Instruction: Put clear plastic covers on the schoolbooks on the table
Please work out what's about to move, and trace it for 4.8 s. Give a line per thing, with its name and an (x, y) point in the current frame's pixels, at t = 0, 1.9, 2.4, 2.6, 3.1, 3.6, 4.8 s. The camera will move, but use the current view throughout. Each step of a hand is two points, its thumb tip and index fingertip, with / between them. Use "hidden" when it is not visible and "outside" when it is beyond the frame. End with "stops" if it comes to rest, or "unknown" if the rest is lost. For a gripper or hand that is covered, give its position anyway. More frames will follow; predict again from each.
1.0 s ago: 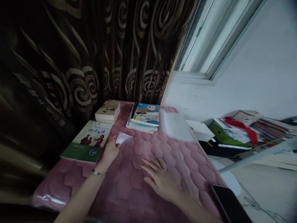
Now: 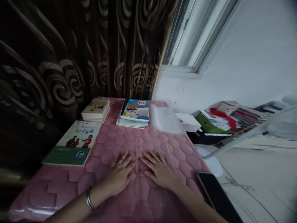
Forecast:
blue math textbook: (136, 110) (136, 108) (156, 158) (155, 160) (153, 165) (153, 163) (153, 166)
left hand: (130, 171)/(135, 159) (123, 167)/(126, 153) (124, 167)/(125, 153) (123, 167)/(125, 154) (138, 186)/(135, 159) (134, 194)/(134, 158) (132, 197)/(134, 160)
right hand: (145, 172)/(140, 158) (143, 113)/(143, 112) (175, 166)/(170, 167) unknown

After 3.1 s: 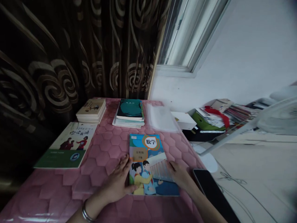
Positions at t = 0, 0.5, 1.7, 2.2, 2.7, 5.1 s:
clear plastic book cover: (126, 168) (126, 168) (126, 168) (126, 168) (126, 168) (132, 143)
blue math textbook: (150, 164) (150, 162) (150, 165) (149, 165) (149, 164) (133, 175)
left hand: (135, 187)/(132, 159) (131, 195)/(131, 158) (129, 198)/(131, 160) (130, 197)/(131, 160) (130, 196)/(131, 160) (124, 118)/(125, 120)
right hand: (167, 161)/(167, 169) (166, 161)/(165, 164) (165, 164)/(164, 166) (167, 164)/(165, 163) (167, 164)/(167, 164) unknown

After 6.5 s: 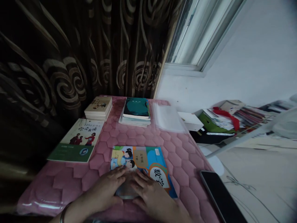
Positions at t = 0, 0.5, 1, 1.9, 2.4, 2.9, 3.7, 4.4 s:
clear plastic book cover: (139, 142) (139, 142) (139, 142) (137, 132) (136, 130) (134, 127) (136, 127) (136, 126)
blue math textbook: (141, 170) (141, 169) (138, 163) (140, 157) stops
left hand: (119, 198)/(131, 178) (119, 182)/(121, 187) (119, 134)/(117, 136) (117, 131)/(115, 130) (120, 132)/(121, 127) (122, 135)/(124, 126) (121, 131)/(123, 128) (121, 130)/(122, 127)
right hand: (132, 202)/(128, 183) (135, 188)/(136, 189) (122, 148)/(122, 136) (118, 154)/(119, 140) (121, 151)/(121, 139) (122, 150)/(120, 138) (125, 146)/(123, 138) (155, 129)/(157, 128)

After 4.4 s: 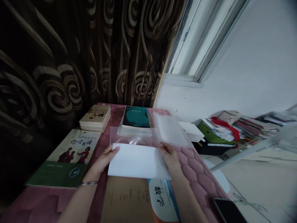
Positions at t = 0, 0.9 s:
left hand: (119, 147)/(121, 142) (120, 145)/(118, 148)

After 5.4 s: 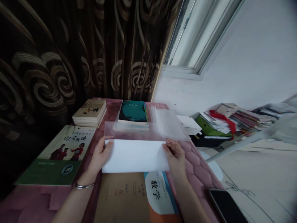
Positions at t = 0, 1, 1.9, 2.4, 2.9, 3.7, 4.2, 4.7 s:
right hand: (164, 145)/(166, 141) (163, 145)/(166, 146) (162, 145)/(160, 148) (162, 145)/(162, 150) (164, 143)/(166, 150) (163, 145)/(163, 152) (163, 145)/(165, 153) (163, 145)/(161, 148)

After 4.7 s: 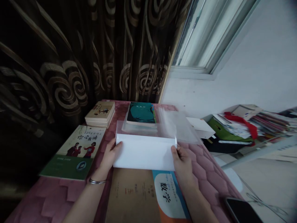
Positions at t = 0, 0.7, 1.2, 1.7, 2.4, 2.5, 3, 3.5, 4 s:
left hand: (122, 142)/(121, 140) (124, 142)/(122, 144) (120, 142)/(118, 151) stops

